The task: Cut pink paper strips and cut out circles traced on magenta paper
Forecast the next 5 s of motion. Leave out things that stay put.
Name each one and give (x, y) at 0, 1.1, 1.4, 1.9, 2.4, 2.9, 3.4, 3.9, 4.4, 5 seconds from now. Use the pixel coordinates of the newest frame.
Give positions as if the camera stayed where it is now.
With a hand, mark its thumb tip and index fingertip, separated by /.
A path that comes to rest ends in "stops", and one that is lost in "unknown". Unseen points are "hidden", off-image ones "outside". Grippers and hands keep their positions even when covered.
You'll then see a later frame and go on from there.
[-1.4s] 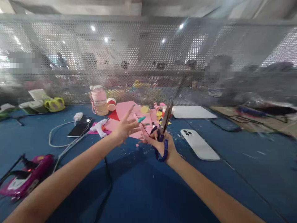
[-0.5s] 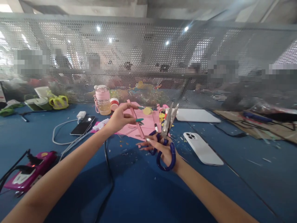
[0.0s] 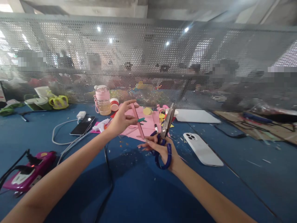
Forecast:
blue-handled scissors: (164, 136) (164, 136) (166, 136) (159, 137) (152, 141) stops
pink paper strip: (138, 123) (140, 123) (143, 119) (133, 103) (131, 98) (132, 99) (133, 100) (132, 100) (127, 101) (130, 105)
left hand: (141, 120)/(137, 103) (142, 124)/(141, 103) (147, 125)/(145, 114) (138, 112)/(136, 101) (136, 107)/(135, 96) (137, 109)/(136, 98) (138, 109)/(138, 99) (138, 110)/(137, 100) (134, 107)/(130, 99) (135, 109)/(132, 91)
right hand: (146, 140)/(156, 143) (147, 139)/(156, 142) (149, 136)/(157, 140) (151, 135)/(150, 145) (144, 141)/(148, 152) (142, 142)/(149, 152) (142, 141)/(151, 152) (144, 141)/(149, 151) stops

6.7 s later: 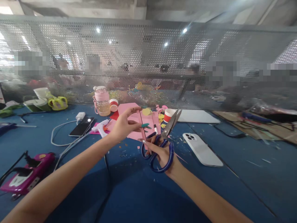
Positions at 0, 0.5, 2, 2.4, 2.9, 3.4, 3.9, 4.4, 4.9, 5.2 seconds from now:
blue-handled scissors: (163, 138) (162, 139) (151, 145) (151, 144) (151, 143) stops
pink paper strip: (142, 128) (141, 127) (129, 112) stops
left hand: (144, 125)/(143, 109) (142, 122)/(140, 108) (129, 107)/(125, 89) stops
right hand: (143, 142)/(152, 143) (144, 143)/(152, 145) (141, 149)/(149, 158) (141, 149)/(150, 156) (142, 145)/(151, 155) (142, 144)/(150, 155) stops

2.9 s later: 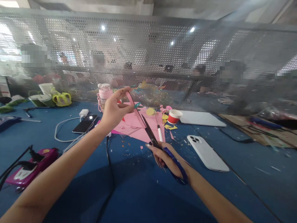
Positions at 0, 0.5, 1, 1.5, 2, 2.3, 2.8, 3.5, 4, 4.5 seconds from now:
blue-handled scissors: (156, 144) (156, 143) (156, 143) (157, 142) (157, 142) (157, 142) (157, 142) (155, 143) (163, 138) (164, 137)
pink paper strip: (136, 111) (137, 111) (137, 111) (137, 111) (137, 111) (137, 111) (137, 111) (136, 110) (131, 114) (141, 118)
left hand: (135, 108)/(132, 89) (135, 107)/(133, 89) (135, 107)/(132, 89) (135, 107)/(132, 89) (135, 106)/(132, 88) (135, 106)/(132, 89) (135, 106)/(131, 88) (135, 104)/(132, 88) (134, 112)/(133, 102) (136, 121)/(138, 110)
right hand: (146, 145)/(156, 155) (147, 143)/(154, 155) (148, 143)/(154, 155) (148, 142)/(153, 154) (148, 142)/(154, 154) (147, 142)/(154, 155) (148, 141)/(155, 154) (149, 141)/(152, 154) (161, 140)/(165, 145) (158, 135)/(161, 124)

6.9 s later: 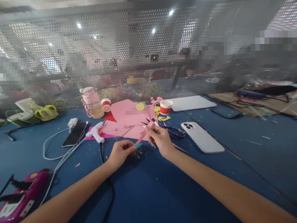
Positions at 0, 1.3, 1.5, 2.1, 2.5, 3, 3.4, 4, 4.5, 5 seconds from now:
blue-handled scissors: (169, 129) (169, 129) (169, 129) (169, 129) (159, 131) (161, 132) (163, 121) (151, 139) (146, 141) (146, 141)
pink paper strip: (142, 136) (143, 137) (142, 138) (126, 133) (130, 147) (124, 143) (117, 138) (114, 139) (118, 143) (121, 139)
left hand: (139, 148)/(137, 149) (138, 147)/(136, 149) (139, 146)/(136, 148) (126, 135)/(123, 135) (125, 135)/(125, 137) (118, 128)/(119, 131) (112, 120)/(112, 124) (107, 116)/(105, 126) (118, 124)/(120, 128) (124, 130)/(124, 134)
right hand: (144, 127)/(150, 136) (140, 134)/(147, 142) (139, 134)/(147, 142) (143, 128)/(149, 131) (159, 133)/(166, 128) (160, 132)/(168, 137) (161, 120)/(161, 129) (154, 147)/(149, 149) (146, 142)/(146, 152) (144, 140)/(148, 151)

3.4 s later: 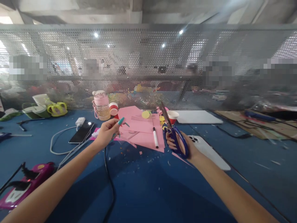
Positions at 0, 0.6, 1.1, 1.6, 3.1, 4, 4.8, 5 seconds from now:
blue-handled scissors: (171, 129) (159, 144) (154, 146) (155, 145) (157, 145) (168, 139) (173, 143) (173, 143)
pink paper strip: (125, 139) (125, 139) (127, 144) (130, 141) (130, 140) (132, 126) (146, 150) (138, 139)
left hand: (123, 122)/(122, 125) (121, 117)/(117, 126) (129, 126)/(129, 130) (134, 132)/(133, 136) (133, 132)/(135, 136) (134, 130)/(131, 132) (145, 153)/(143, 155) (141, 148)/(140, 151)
right hand: (168, 128)/(167, 136) (162, 152)/(155, 155) (154, 146)/(152, 157) (153, 144)/(155, 156) (152, 145)/(156, 156) (170, 142)/(174, 144) (149, 138)/(146, 141) (149, 141)/(147, 139)

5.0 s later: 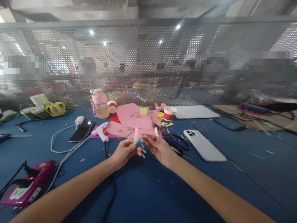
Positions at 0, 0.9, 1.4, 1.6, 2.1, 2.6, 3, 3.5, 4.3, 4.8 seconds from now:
pink paper strip: (136, 135) (141, 142) (141, 141) (140, 139) (137, 150) (147, 170) (144, 161) (145, 161) (138, 143) (138, 147)
left hand: (140, 143)/(138, 147) (144, 147)/(139, 149) (143, 146)/(138, 147) (142, 146)/(138, 142) (138, 142)/(135, 145) (141, 161)/(145, 164) (139, 157)/(144, 161) (139, 157)/(145, 161) (141, 143)/(137, 144) (136, 138)/(132, 137)
right hand: (146, 137)/(145, 135) (144, 139)/(146, 140) (144, 139)/(145, 148) (138, 151)/(142, 147) (142, 142)/(142, 145) (140, 147)/(142, 159) (143, 142)/(148, 149) (147, 136)/(153, 144) (138, 148)/(139, 150) (146, 142)/(149, 146)

